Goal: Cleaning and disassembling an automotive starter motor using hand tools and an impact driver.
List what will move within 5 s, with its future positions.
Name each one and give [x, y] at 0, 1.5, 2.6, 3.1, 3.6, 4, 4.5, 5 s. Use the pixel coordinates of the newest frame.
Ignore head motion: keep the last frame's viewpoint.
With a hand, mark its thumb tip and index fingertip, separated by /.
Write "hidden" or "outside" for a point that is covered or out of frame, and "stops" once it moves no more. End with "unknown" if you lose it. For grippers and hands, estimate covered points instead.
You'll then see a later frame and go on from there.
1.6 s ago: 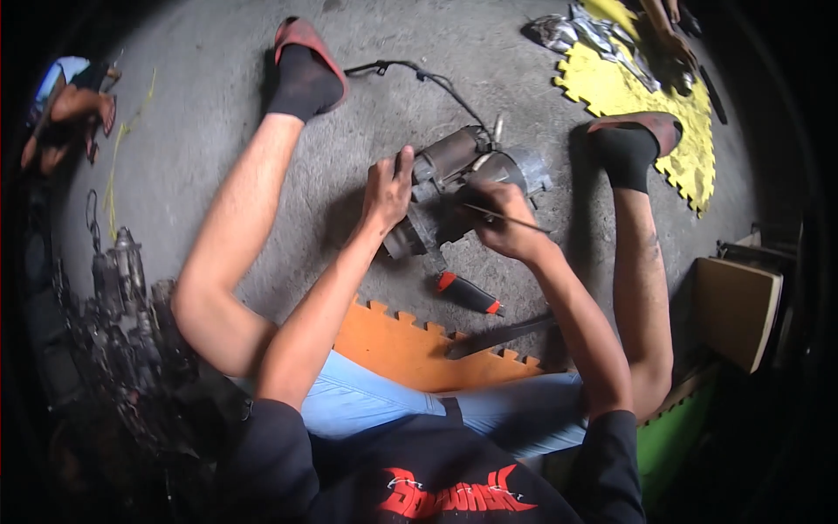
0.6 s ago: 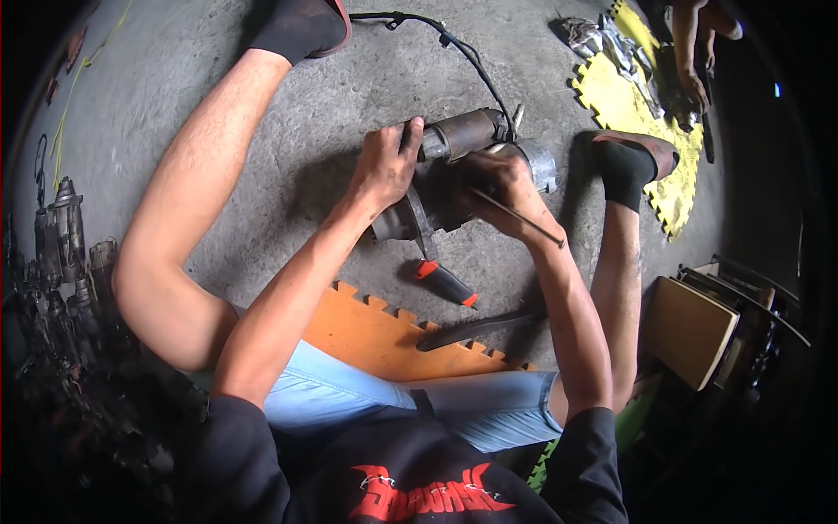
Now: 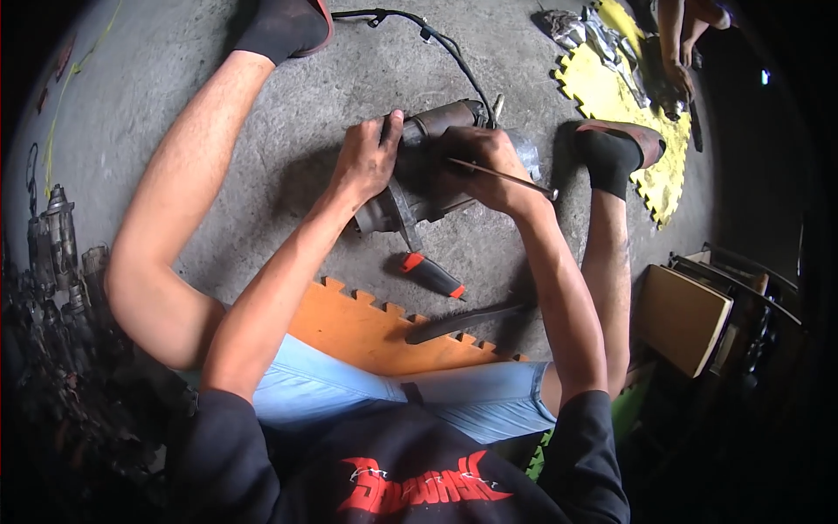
long steel nail: [503, 177] [500, 175] [499, 205] [493, 214] [491, 211] [495, 205] [440, 227] [443, 222]
right hand: [447, 174]/[437, 149] [444, 179]/[433, 160] [447, 178]/[438, 161] [448, 174]/[439, 157] [442, 175]/[435, 156] [442, 182]/[447, 165] [415, 179]/[431, 174] [410, 180]/[423, 169]

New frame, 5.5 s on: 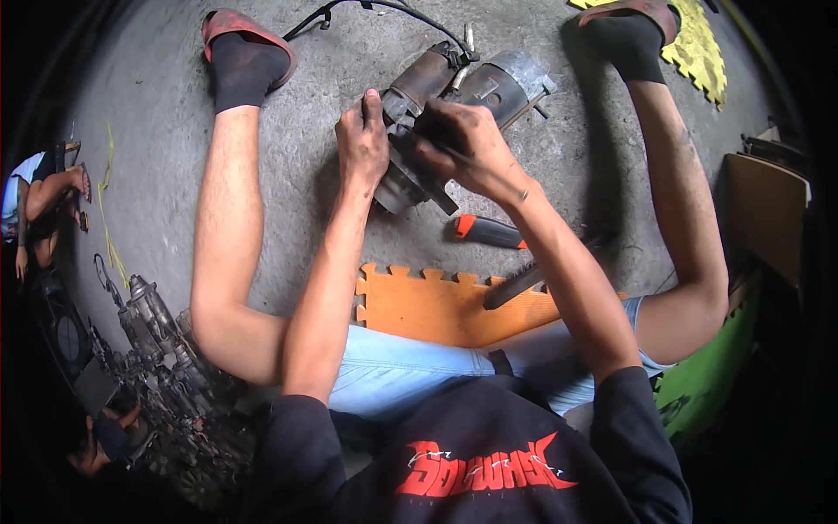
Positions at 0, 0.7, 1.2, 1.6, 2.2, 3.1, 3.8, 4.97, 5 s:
grey metal starter motor: [452, 118] [446, 117] [447, 117] [448, 118] [445, 118] [446, 123] [444, 114] [420, 135] [420, 135]
long steel nail: [479, 168] [480, 158] [475, 165] [476, 166] [484, 151] [479, 158] hidden [499, 108] [500, 108]
left hand: [373, 89]/[380, 115] [366, 88]/[376, 117] [369, 87]/[376, 118] [369, 87]/[376, 120] [371, 86]/[378, 118] [371, 92]/[378, 121] [380, 92]/[370, 89] [258, 214]/[276, 203] [246, 172]/[262, 164]
right hand: [419, 144]/[426, 128] [421, 138]/[432, 122] [420, 132]/[426, 119] [419, 135]/[426, 121] [421, 127]/[428, 116] [422, 140]/[433, 122] [424, 126]/[431, 115] [435, 88]/[445, 75] [431, 83]/[439, 77]

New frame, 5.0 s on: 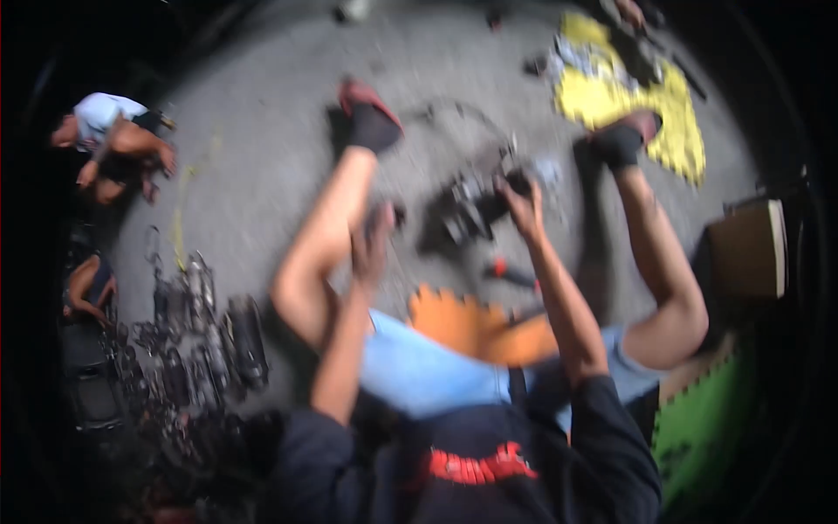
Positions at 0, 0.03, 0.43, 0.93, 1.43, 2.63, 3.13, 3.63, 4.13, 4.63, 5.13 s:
grey metal starter motor: [492, 196] [492, 196] [492, 196] [495, 179] [494, 184] [476, 205] [474, 206] [475, 206] [477, 204] [476, 200] [505, 183]
long steel nail: [536, 206] [536, 206] [529, 222] [511, 229] [512, 214] [518, 209] [509, 209] [512, 207] [511, 208] [511, 207] [514, 217]
left hand: [388, 222]/[395, 225] [391, 195]/[395, 199] [476, 196]/[467, 186] [486, 251]/[463, 207] [486, 247]/[464, 209] [495, 237]/[479, 211] [501, 244]/[476, 209] [501, 247]/[471, 207] [501, 241]/[478, 210] [497, 247]/[475, 208] [489, 248]/[476, 209]
right hand: [500, 190]/[507, 183] [499, 185]/[504, 183] [503, 222]/[503, 213] [485, 224]/[484, 213] [486, 216]/[480, 206] [504, 210]/[484, 208] [493, 209]/[482, 207] [497, 207]/[488, 206] [500, 209]/[485, 209] [490, 205]/[481, 204] [484, 217]/[477, 203]

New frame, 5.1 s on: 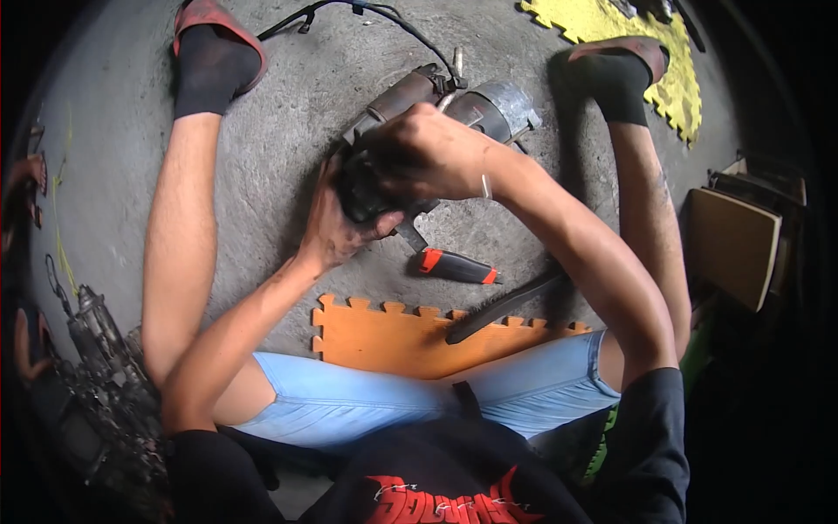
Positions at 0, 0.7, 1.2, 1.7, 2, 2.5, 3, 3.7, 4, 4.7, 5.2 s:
long steel nail: [445, 178] [366, 130] [382, 145] [363, 169] [342, 171] [414, 116] [504, 240] [498, 233] [495, 241] [473, 261] [483, 255]
left hand: [400, 220]/[373, 151] [383, 225]/[347, 154] [383, 227]/[346, 155] [388, 226]/[356, 159] [387, 224]/[352, 159] [383, 220]/[347, 157] [394, 218]/[350, 149] [396, 216]/[357, 151] [395, 214]/[354, 152] [387, 203]/[354, 151] [384, 202]/[357, 150]
right hand: [387, 182]/[370, 156] [375, 174]/[360, 153] [376, 169]/[370, 152] [369, 177]/[360, 161] [367, 182]/[360, 165] [405, 174]/[393, 143] [453, 220]/[459, 195] [448, 217]/[452, 190] [449, 221]/[460, 205] [432, 231]/[440, 213] [438, 221]/[437, 194]

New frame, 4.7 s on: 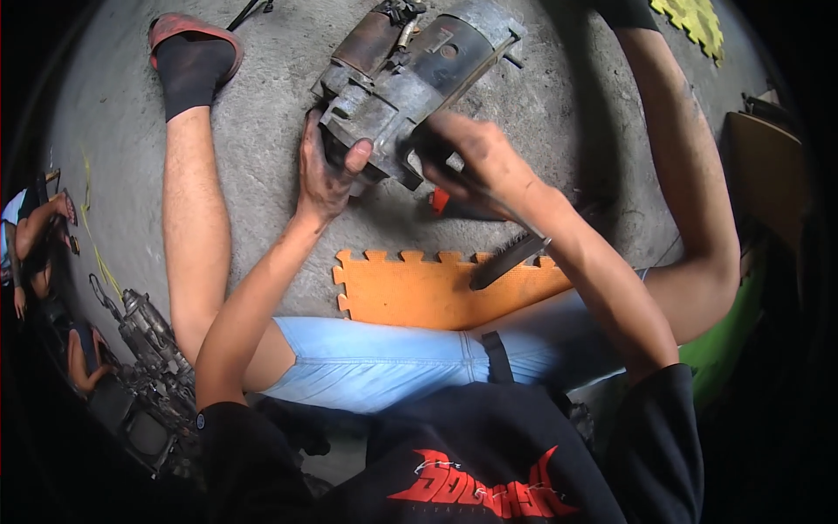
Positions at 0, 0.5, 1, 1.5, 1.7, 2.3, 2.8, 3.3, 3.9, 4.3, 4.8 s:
long steel nail: [487, 196] [498, 189] [479, 186] [495, 201] [520, 177] [483, 215] [460, 134] [481, 212] [471, 322] [402, 261] [402, 261]
dark long-handled wire brush: [524, 250] [524, 250] [524, 250] [524, 250] [524, 250] [524, 250] [524, 250] [524, 250] [524, 250] [536, 237] [523, 250]
left hand: [373, 146]/[341, 103] [371, 145]/[344, 102] [369, 147]/[338, 100] [370, 147]/[340, 103] [328, 126]/[338, 111] [328, 125]/[328, 108] [329, 127]/[341, 114] [328, 134]/[334, 115] [324, 133]/[328, 119] [323, 135]/[311, 113] [312, 126]/[311, 114]
right hand: [427, 167]/[432, 146] [433, 156]/[425, 127] [414, 170]/[403, 140] [450, 190]/[431, 158] [450, 156]/[450, 137] [414, 175]/[415, 157] [390, 141]/[387, 99] [415, 183]/[403, 157] [447, 286]/[420, 267] [518, 273]/[493, 243] [576, 266]/[548, 230]

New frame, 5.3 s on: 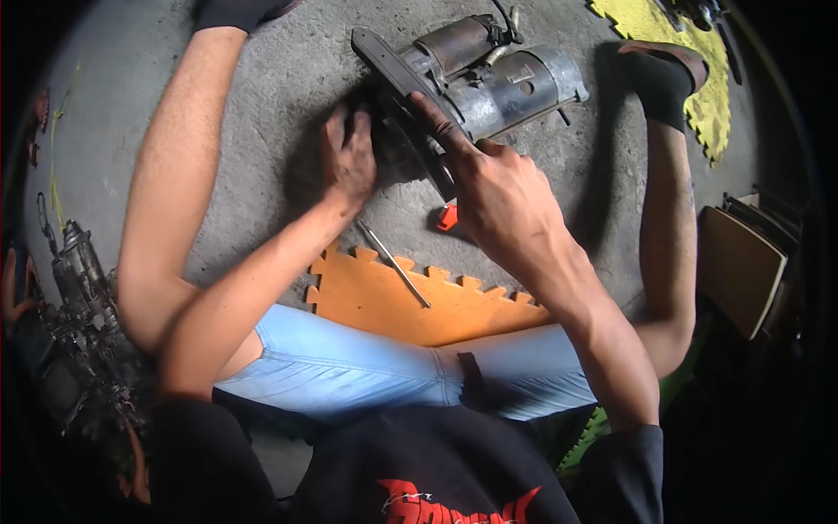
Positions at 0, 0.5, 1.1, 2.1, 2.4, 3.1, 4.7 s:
dark long-handled wire brush: [422, 105] [481, 170] [483, 132] [496, 278] stops
red and black utility knife: [466, 225] [466, 225] [466, 225] [480, 231] [503, 238] [585, 191] [518, 125]
left hand: [364, 134]/[356, 107] [386, 122]/[373, 97] [380, 121]/[369, 96] [391, 119]/[377, 91] [389, 119]/[373, 88] [385, 119]/[372, 89] [390, 119]/[379, 82]
right hand: [470, 176]/[432, 98] [526, 247]/[503, 176] [560, 185]/[503, 131] [508, 246]/[489, 210] [514, 248]/[504, 226] [576, 225]/[600, 167] [498, 111]/[506, 100]

